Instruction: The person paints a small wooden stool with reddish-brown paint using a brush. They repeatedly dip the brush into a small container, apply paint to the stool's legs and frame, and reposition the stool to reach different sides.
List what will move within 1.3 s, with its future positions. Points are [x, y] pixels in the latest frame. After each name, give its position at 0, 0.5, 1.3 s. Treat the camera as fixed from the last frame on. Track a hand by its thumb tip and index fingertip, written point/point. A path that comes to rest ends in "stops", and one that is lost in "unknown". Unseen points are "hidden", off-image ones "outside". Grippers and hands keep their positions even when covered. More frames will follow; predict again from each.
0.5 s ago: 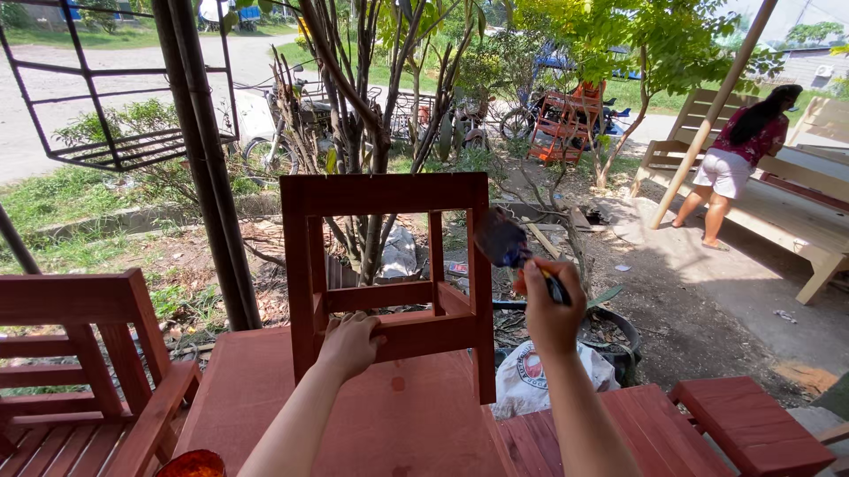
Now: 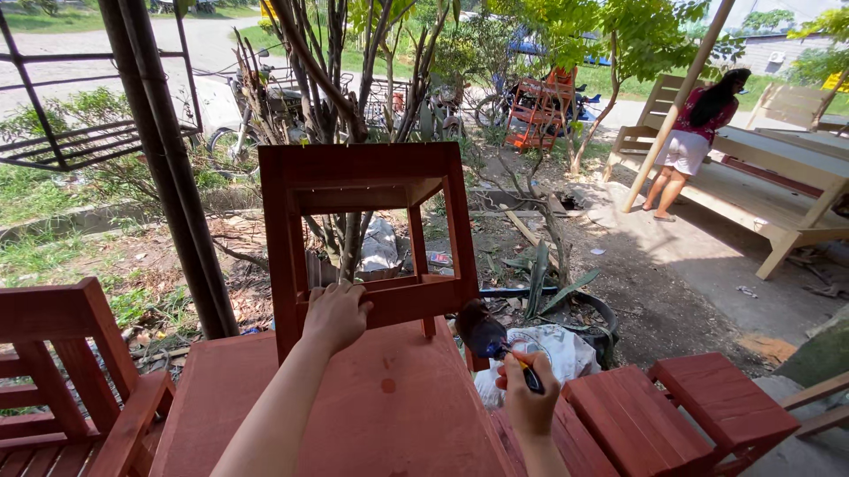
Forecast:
paintbrush with black and yellow handle: [497, 346] [503, 260] [504, 270]
left hand: [368, 304]/[360, 294] [366, 279]/[357, 277] [362, 284]/[354, 283]
right hand: [511, 359]/[511, 360] [506, 278]/[511, 273] [515, 279]/[516, 279]

